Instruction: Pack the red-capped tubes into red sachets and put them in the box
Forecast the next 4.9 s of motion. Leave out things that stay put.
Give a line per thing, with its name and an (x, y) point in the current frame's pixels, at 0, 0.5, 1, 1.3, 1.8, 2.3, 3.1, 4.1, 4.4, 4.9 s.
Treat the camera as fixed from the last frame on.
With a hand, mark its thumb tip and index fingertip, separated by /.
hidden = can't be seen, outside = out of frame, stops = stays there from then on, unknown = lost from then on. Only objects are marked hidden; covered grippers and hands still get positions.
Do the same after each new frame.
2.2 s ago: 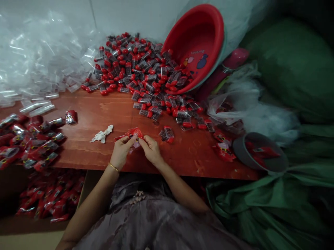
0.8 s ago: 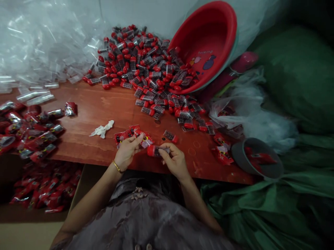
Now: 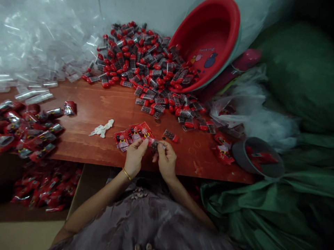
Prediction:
red printed sachet: (146, 140) (143, 139) (140, 139) (138, 142) (138, 140) (140, 147) (63, 151) stops
red-capped tube: (154, 145) (151, 144) (148, 144) (145, 146) hidden hidden hidden hidden hidden hidden
red-capped tube: (171, 136) (171, 136) (171, 136) (171, 136) (171, 136) (171, 136) (166, 135) (172, 135) (172, 135) (174, 143)
red printed sachet: hidden hidden hidden hidden hidden hidden (135, 133) (141, 133) (142, 139) (145, 138)
left hand: (149, 139)/(149, 142) (149, 139)/(150, 144) (145, 136)/(146, 143) (144, 136)/(147, 141) (147, 141)/(150, 141) (134, 145)/(137, 147) (118, 126)/(115, 122) unknown
right hand: (159, 144)/(157, 145) (155, 145)/(152, 146) (150, 146)/(146, 148) (148, 148)/(145, 150) (145, 145)/(148, 152) (134, 149)/(142, 144) (164, 139)/(165, 134) (146, 134)/(143, 139) (149, 137)/(146, 144) (166, 145)/(171, 141)

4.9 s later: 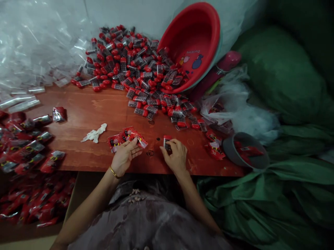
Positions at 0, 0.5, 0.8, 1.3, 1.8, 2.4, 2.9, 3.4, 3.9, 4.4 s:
red-capped tube: (168, 144) (170, 147) (158, 159) (155, 155) (151, 149) (148, 151) (148, 152) (147, 150) (141, 147) hidden
red printed sachet: (139, 140) (138, 142) (142, 145) (143, 144) (141, 141) (139, 143) (137, 141) (138, 141) (133, 142) (122, 139)
left hand: (139, 137)/(137, 141) (138, 140)/(136, 144) (141, 142)/(139, 144) (148, 147)/(146, 146) (146, 145)/(146, 146) (146, 143)/(146, 144) (149, 145)/(150, 145) (144, 146)/(146, 155) (142, 144)/(146, 151) (129, 138)/(134, 138)
right hand: (161, 146)/(165, 142) (168, 149)/(168, 142) (158, 163)/(154, 158) (154, 158)/(150, 155) (149, 151)/(148, 153) (147, 153)/(145, 153) (144, 154)/(141, 150) (145, 150)/(143, 154) (144, 148)/(143, 152) (141, 136)/(143, 142)

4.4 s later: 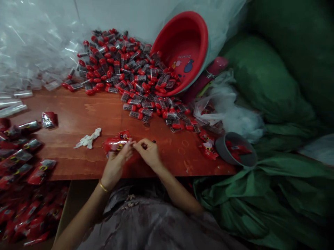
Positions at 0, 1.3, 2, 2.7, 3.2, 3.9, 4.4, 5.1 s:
red printed sachet: hidden (125, 141) (124, 138) (124, 137) (130, 132) (133, 134) (130, 138) (131, 140)
red-capped tube: hidden (158, 134) (158, 134) (158, 134) (158, 134) (158, 134) (158, 134) (150, 154)
left hand: (125, 143)/(129, 142) (126, 138)/(125, 135) (123, 138)/(123, 135) (124, 139)/(124, 132) unknown
right hand: (136, 141)/(139, 145) (153, 142)/(153, 138) (130, 141)/(130, 138) (136, 134)/(133, 138) (134, 134)/(136, 142) (136, 139)/(136, 147) (165, 132)/(154, 130) (151, 156)/(149, 159)

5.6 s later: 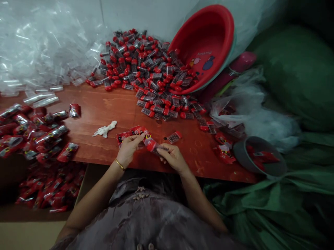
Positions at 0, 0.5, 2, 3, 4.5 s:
red printed sachet: (148, 140) (146, 137) (102, 129) hidden hidden
red-capped tube: (159, 149) (156, 143) hidden hidden hidden
left hand: (147, 133)/(145, 139) (152, 140)/(148, 137) (106, 125)/(113, 129) (139, 132)/(139, 128) (144, 135)/(141, 137)
right hand: (156, 150)/(156, 153) (155, 144)/(155, 150) (155, 136)/(156, 136) (158, 141)/(158, 134) (169, 142)/(172, 141)

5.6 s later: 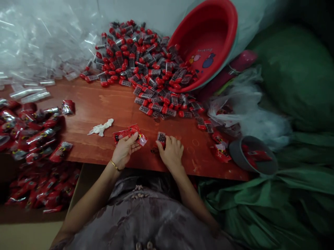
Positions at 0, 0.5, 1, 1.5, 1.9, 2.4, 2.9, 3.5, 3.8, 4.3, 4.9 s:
red-capped tube: (162, 140) (158, 152) (162, 140) (164, 139) (164, 139) (165, 141) (158, 152) (156, 148) (155, 145) (144, 148) hidden
red printed sachet: (139, 137) (140, 138) (145, 142) (150, 146) (144, 142) (135, 134) (141, 141) (141, 137) (141, 140) (136, 142) (130, 151)
right hand: (158, 142)/(165, 136) (159, 155)/(160, 151) (157, 144)/(156, 135) (158, 144)/(155, 148) (151, 143)/(148, 148) (163, 142)/(166, 140) (159, 149)/(159, 150) (155, 147)/(155, 146) (153, 145)/(153, 145) (145, 151)/(146, 145) (132, 154)/(137, 158)

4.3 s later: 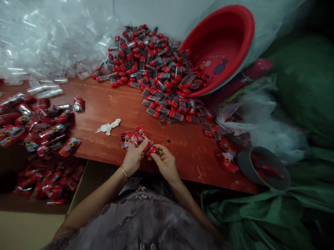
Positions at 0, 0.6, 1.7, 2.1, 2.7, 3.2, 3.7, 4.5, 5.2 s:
red printed sachet: (143, 144) (136, 152) hidden hidden hidden hidden hidden hidden hidden
red-capped tube: hidden hidden hidden (154, 117) (162, 132) (163, 131) (163, 132) (163, 131) (164, 137)
red-capped tube: hidden hidden hidden hidden (171, 125) (174, 126) (178, 128) stops
left hand: (151, 140)/(150, 142) (144, 151)/(142, 158) unknown
right hand: (151, 153)/(152, 147) (137, 155)/(142, 160) (147, 142)/(145, 142) (153, 121)/(154, 114) (161, 135)/(165, 126) (162, 134)/(165, 126) (163, 135)/(164, 129) (155, 135)/(154, 134) (162, 140)/(167, 137)

